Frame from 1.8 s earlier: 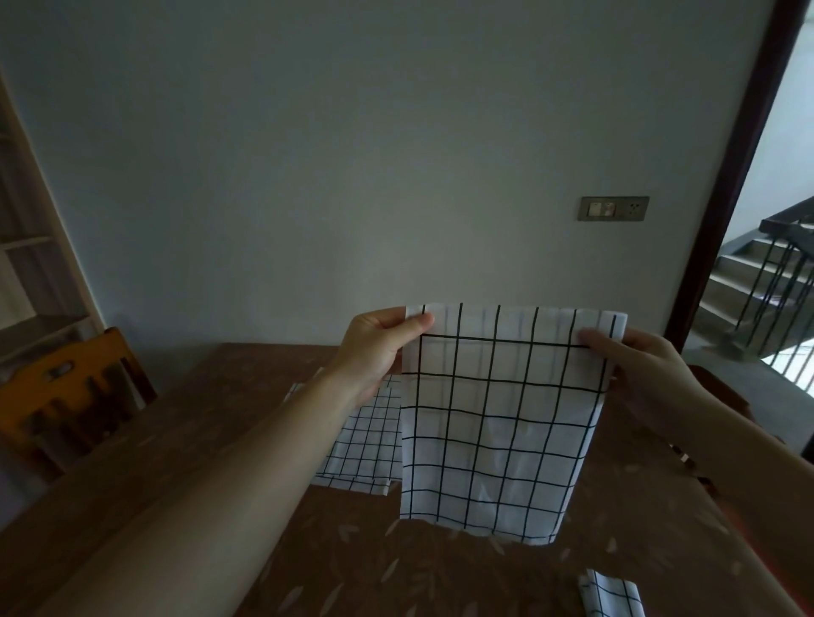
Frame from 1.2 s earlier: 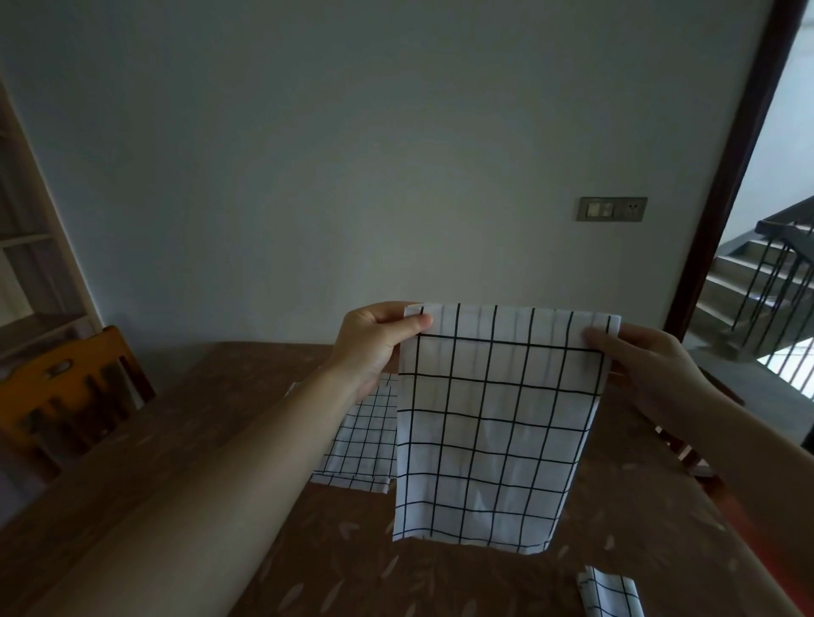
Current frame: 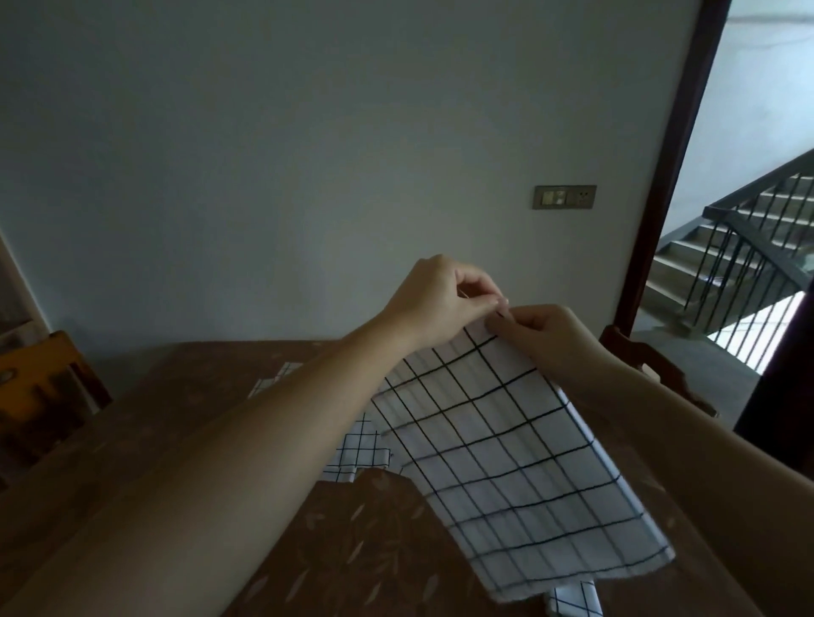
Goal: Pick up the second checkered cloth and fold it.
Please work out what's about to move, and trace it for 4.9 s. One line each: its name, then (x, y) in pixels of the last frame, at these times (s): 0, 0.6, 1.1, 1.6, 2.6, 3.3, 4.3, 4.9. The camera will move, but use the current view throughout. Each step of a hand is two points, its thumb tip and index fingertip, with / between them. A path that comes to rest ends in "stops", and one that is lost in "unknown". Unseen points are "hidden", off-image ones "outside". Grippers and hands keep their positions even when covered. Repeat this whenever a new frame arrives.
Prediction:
white checkered cloth: (515, 464) (454, 424) (507, 425) (481, 451) (466, 433) (491, 417) (480, 414) (515, 415)
left hand: (501, 296)/(505, 303) (481, 284)/(481, 286) (429, 380)/(444, 408) (420, 386)/(403, 378) (410, 374)/(409, 356) (409, 377)/(405, 369) (448, 358)/(452, 355) (450, 356)/(456, 346)
right hand: (484, 316)/(497, 340) (482, 389)/(498, 409) (531, 340)/(519, 354) (554, 393)/(548, 377) (546, 389)/(538, 376) (534, 341)/(520, 343) (543, 365)/(533, 363) (562, 348)/(553, 350)

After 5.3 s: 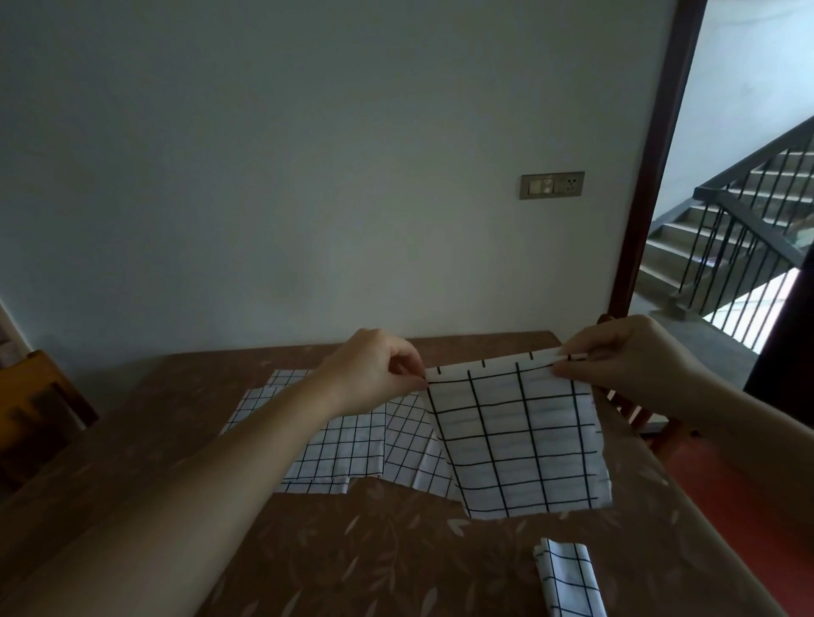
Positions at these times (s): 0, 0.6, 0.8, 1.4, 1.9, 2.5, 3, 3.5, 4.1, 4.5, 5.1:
white checkered cloth: (519, 435) (517, 442) (517, 436) (496, 436) (451, 469) (485, 430) (510, 417) (472, 412) (477, 430) (504, 454) (491, 434)
left hand: (429, 380)/(427, 379) (420, 361)/(420, 350) (418, 357)/(425, 339) (413, 337)/(427, 319) (431, 335)/(435, 311) (429, 409)/(430, 410) (453, 406)/(459, 400) (421, 387)/(435, 390) (422, 424)/(421, 406) (400, 405)/(417, 412) (446, 401)/(446, 409)
right hand: (553, 368)/(554, 364) (566, 346)/(566, 319) (566, 338)/(565, 327) (567, 359)/(561, 352) (438, 348)/(471, 379) (469, 298)/(510, 331) (504, 285)/(542, 321) (544, 398)/(521, 398) (520, 410)/(500, 402) (541, 403)/(540, 412) (551, 428)/(512, 390)

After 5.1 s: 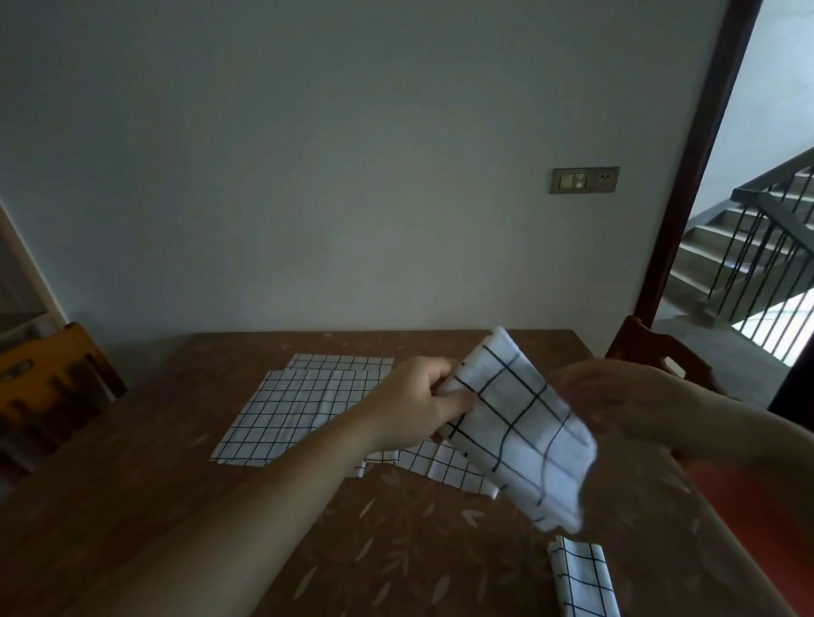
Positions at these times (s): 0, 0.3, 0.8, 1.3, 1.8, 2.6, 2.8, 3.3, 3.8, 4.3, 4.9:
white checkered cloth: (521, 426) (518, 438) (501, 450) (497, 473) (472, 432) (519, 396) (529, 430) (525, 418) (558, 460) (515, 445) (482, 428)
left hand: (476, 391)/(476, 399) (499, 377)/(486, 390) (482, 363)/(478, 365) (535, 352)/(513, 366) (515, 320)/(497, 332) (482, 386)/(501, 376) (477, 397)/(497, 381) (497, 404)/(508, 393) (514, 437)/(532, 416) (501, 358)/(480, 395) (446, 374)/(441, 408)
right hand: (582, 425)/(545, 384) (537, 348)/(530, 357) (543, 343)/(529, 372) (509, 367)/(517, 407) (500, 439)/(496, 437) (568, 405)/(541, 388) (575, 414)/(563, 416) (583, 407)/(569, 416) (538, 388)/(531, 415) (537, 425)/(541, 447) (508, 465)/(508, 484)

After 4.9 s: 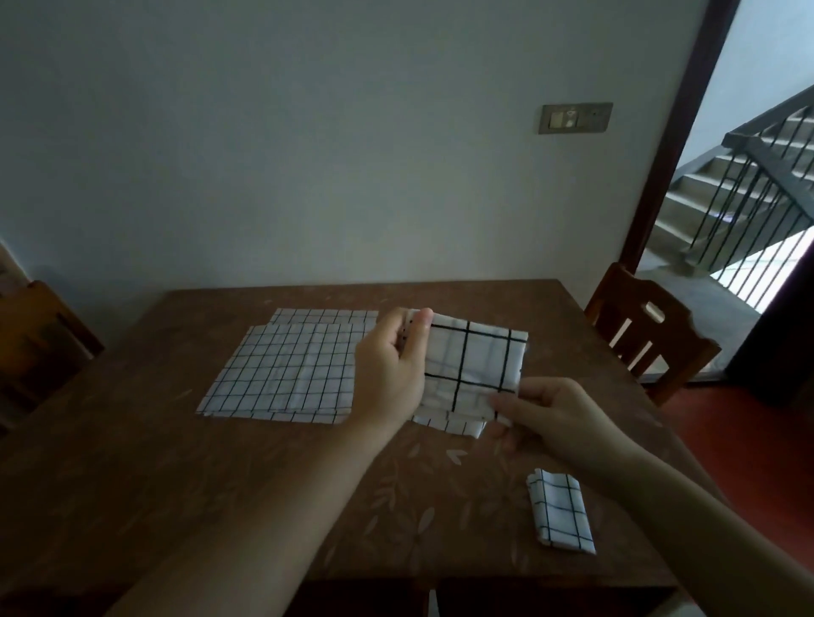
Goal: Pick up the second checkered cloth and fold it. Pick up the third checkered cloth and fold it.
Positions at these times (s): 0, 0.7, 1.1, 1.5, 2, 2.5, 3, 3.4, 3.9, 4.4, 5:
white checkered cloth: (466, 365) (358, 485) (337, 523) stops
white checkered cloth: (452, 424) (452, 424) (452, 424) (452, 424) (452, 424) (453, 329) (455, 333) (399, 285) outside (313, 438) hidden
left hand: (427, 311)/(423, 346) (334, 497)/(331, 505) (306, 540)/(303, 523) (310, 515)/(306, 497) (410, 390)/(400, 365) (442, 392)/(412, 371) (441, 385)/(442, 387) (417, 341)/(426, 339) (311, 309)/(310, 313) (217, 340)/(302, 360) (442, 373)/(450, 395)
right hand: (491, 399)/(490, 417) (367, 472)/(391, 455) (347, 535)/(350, 511) (345, 516)/(355, 503) unknown

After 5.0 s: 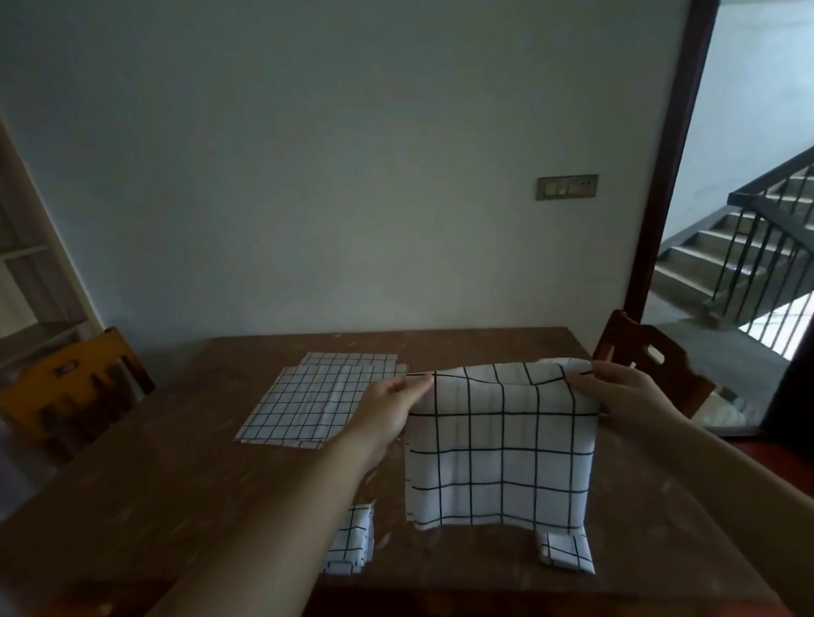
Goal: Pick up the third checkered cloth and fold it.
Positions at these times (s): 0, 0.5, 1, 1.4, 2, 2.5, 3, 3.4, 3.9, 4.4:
white checkered cloth: (501, 445) (482, 469) (467, 457) (487, 459) (479, 439) (480, 463) (467, 435) (485, 442) (485, 449) (499, 470)
left hand: (433, 374)/(440, 391) (411, 410)/(429, 429) (398, 401)/(402, 432) (426, 399)/(424, 411) (418, 388)/(413, 368) (493, 410)/(486, 416) (432, 379)/(437, 379) (428, 360)/(439, 361) (421, 348)/(443, 352) (468, 355)/(488, 363)
right hand: (564, 373)/(559, 371) (559, 381)/(526, 413) (529, 431)/(523, 411) (547, 413)/(567, 360) (565, 398)/(558, 389) (477, 372)/(477, 370) (533, 386)/(532, 390) (540, 354)/(539, 368) (548, 350)/(544, 363) (477, 358)/(484, 370)

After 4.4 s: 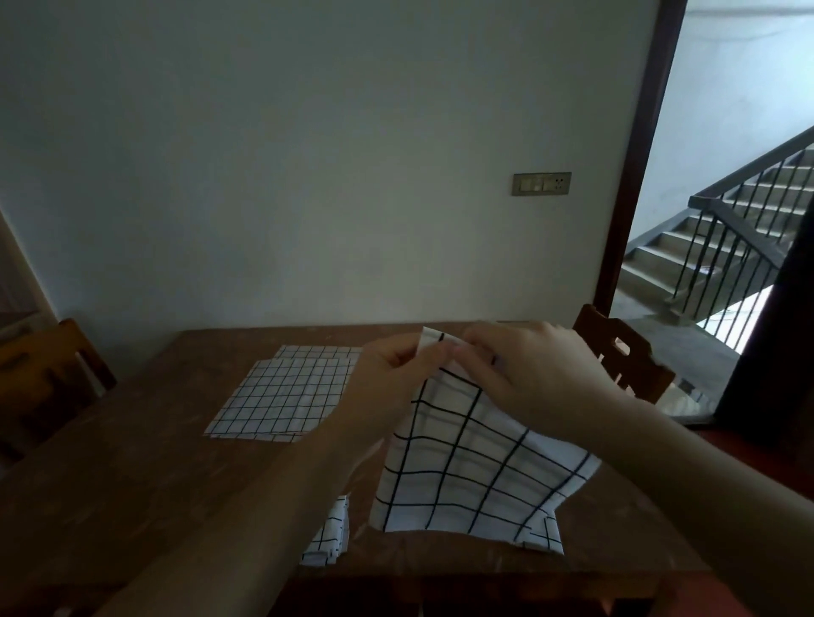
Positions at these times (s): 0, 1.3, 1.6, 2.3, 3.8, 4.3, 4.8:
white checkered cloth: (473, 452) (480, 451) (476, 445) (500, 456) (478, 483) (489, 470) (493, 486)
left hand: (444, 339)/(464, 347) (414, 393)/(425, 405) (413, 395)/(424, 405) (408, 375)/(431, 389) (447, 392)/(461, 383) (453, 379)/(467, 386) (460, 393)/(465, 389)

